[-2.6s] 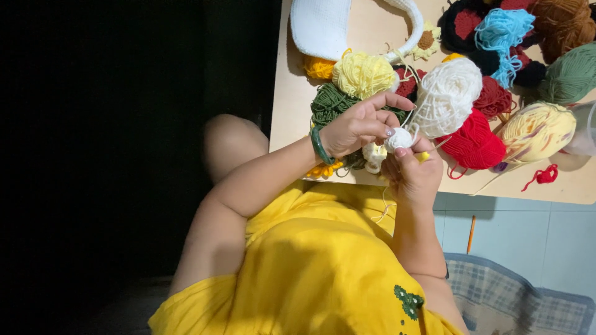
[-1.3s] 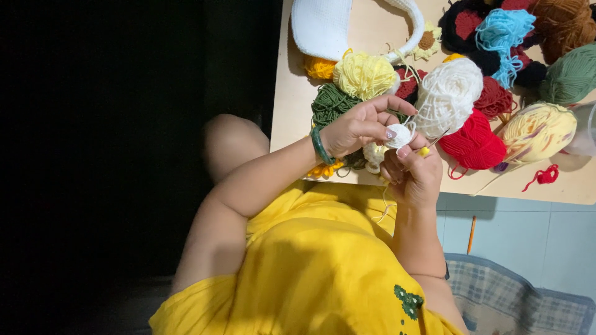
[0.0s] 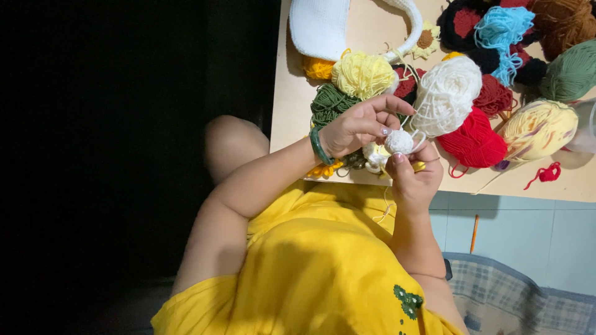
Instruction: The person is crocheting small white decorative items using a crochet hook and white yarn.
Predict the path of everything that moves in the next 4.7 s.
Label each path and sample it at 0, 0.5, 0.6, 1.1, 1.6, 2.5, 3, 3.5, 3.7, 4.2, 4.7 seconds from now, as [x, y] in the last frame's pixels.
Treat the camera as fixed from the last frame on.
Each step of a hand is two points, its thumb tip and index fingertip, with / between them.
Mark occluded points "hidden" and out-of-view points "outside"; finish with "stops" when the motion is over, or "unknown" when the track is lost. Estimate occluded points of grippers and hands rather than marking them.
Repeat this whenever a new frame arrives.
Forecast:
yellow-handled crochet hook: [416, 167] [419, 164] [422, 159] [422, 157] [424, 153] [420, 149] [421, 156] [424, 155] [424, 153] [422, 147] [424, 149]
right hand: [398, 154]/[403, 146] [399, 152]/[402, 144] [402, 149]/[400, 143] [401, 149]/[401, 145] [403, 149]/[400, 147] [403, 151]/[393, 145] [398, 157]/[398, 147] [402, 155]/[402, 145] [404, 151]/[401, 141] [415, 147]/[415, 146] [407, 147]/[403, 144]

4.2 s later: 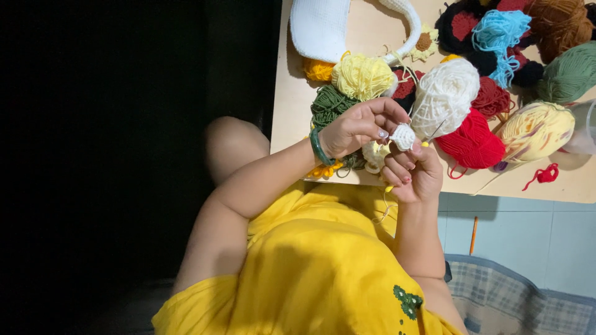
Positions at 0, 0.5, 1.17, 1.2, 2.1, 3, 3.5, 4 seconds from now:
right hand: [414, 149]/[414, 148] [406, 149]/[402, 146] [404, 149]/[400, 144] [404, 149]/[400, 143] [412, 148]/[401, 142] [395, 154]/[395, 148] [399, 155]/[395, 147] [404, 150]/[400, 145]

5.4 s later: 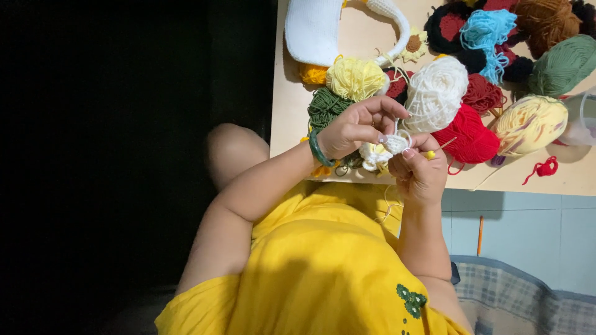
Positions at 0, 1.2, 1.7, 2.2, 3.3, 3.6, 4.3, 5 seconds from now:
small white crochet piece: [396, 143] [406, 126] [398, 128] [397, 125] [404, 133] [401, 139] stops
yellow-handled crochet hook: [427, 155] [416, 157] [426, 144] [427, 146] [426, 156] [419, 163] [413, 171] [431, 156]
left hand: [383, 142]/[404, 114] [380, 100]/[376, 80] [391, 122]/[401, 107] [382, 126]/[403, 108] [397, 138]/[412, 109] [396, 139]/[403, 136] [393, 150]/[398, 148] [397, 133]/[404, 115]
right hand: [406, 150]/[407, 146] [419, 135]/[419, 145] [412, 137]/[411, 141] [412, 138]/[411, 141] [407, 142]/[414, 142] [407, 143]/[414, 144] [400, 145]/[406, 152] [410, 141]/[425, 139]

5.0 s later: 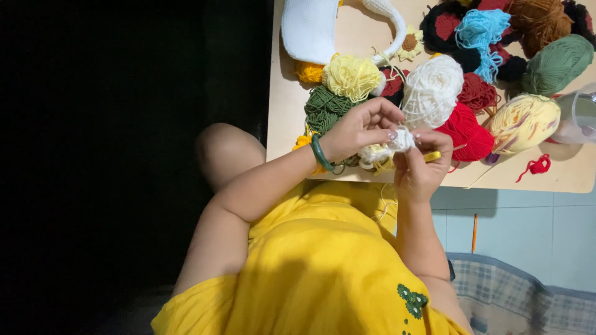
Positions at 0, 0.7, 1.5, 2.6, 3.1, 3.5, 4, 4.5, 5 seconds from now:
yellow-handled crochet hook: [429, 156] [433, 149] [421, 153] [425, 150] [423, 149] [428, 153] [429, 155] [415, 155] [413, 156]
left hand: [396, 133]/[403, 115] [394, 135]/[410, 112] [385, 129]/[399, 122] [384, 142]/[407, 123] [386, 129]/[402, 113] [389, 132]/[406, 110] [390, 129]/[405, 106] [387, 126]/[400, 110] [391, 134]/[403, 113]
right hand: [408, 141]/[423, 139] [418, 135]/[423, 120] [401, 140]/[403, 134] [411, 142]/[406, 141] [408, 144]/[403, 144] stops

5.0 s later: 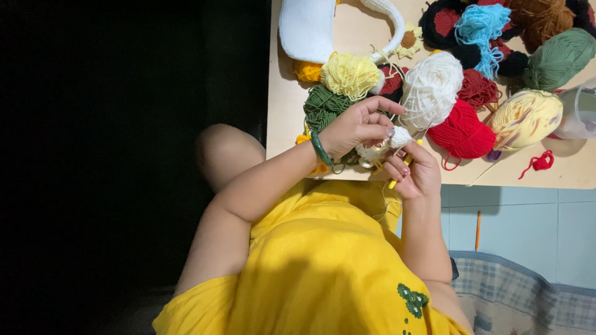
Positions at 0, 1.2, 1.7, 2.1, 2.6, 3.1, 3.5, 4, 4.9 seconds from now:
yellow-handled crochet hook: [413, 154] [426, 151] [428, 155] [430, 158] [442, 154] [427, 156] [424, 156] [427, 159] [430, 161]
left hand: [390, 132]/[402, 111] [392, 126]/[398, 109] [390, 125]/[400, 107] [388, 131]/[408, 109] [394, 133]/[404, 109] [390, 141]/[408, 124] [395, 153]/[413, 142] [391, 137]/[399, 111] [389, 136]/[401, 110]
right hand: [405, 141]/[401, 143] [414, 143]/[410, 147] [414, 146]/[405, 142] [413, 151]/[407, 143] [425, 140]/[426, 134] [405, 140]/[413, 133] [409, 140]/[409, 141] [409, 145]/[409, 152] [413, 148]/[411, 155]

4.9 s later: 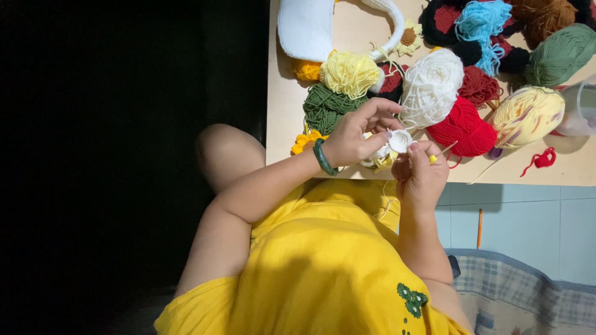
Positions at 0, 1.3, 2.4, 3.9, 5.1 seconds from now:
yellow-handled crochet hook: [431, 159] [430, 159] [425, 159] [400, 161] [406, 159]
left hand: [389, 134]/[401, 108] [396, 137]/[402, 125] [394, 144]/[406, 126] [380, 147]/[396, 123] [384, 145]/[397, 127]
right hand: [413, 146]/[411, 153] [411, 142]/[411, 149] [404, 143]/[407, 144] [398, 149]/[399, 147] [403, 141]/[402, 142]

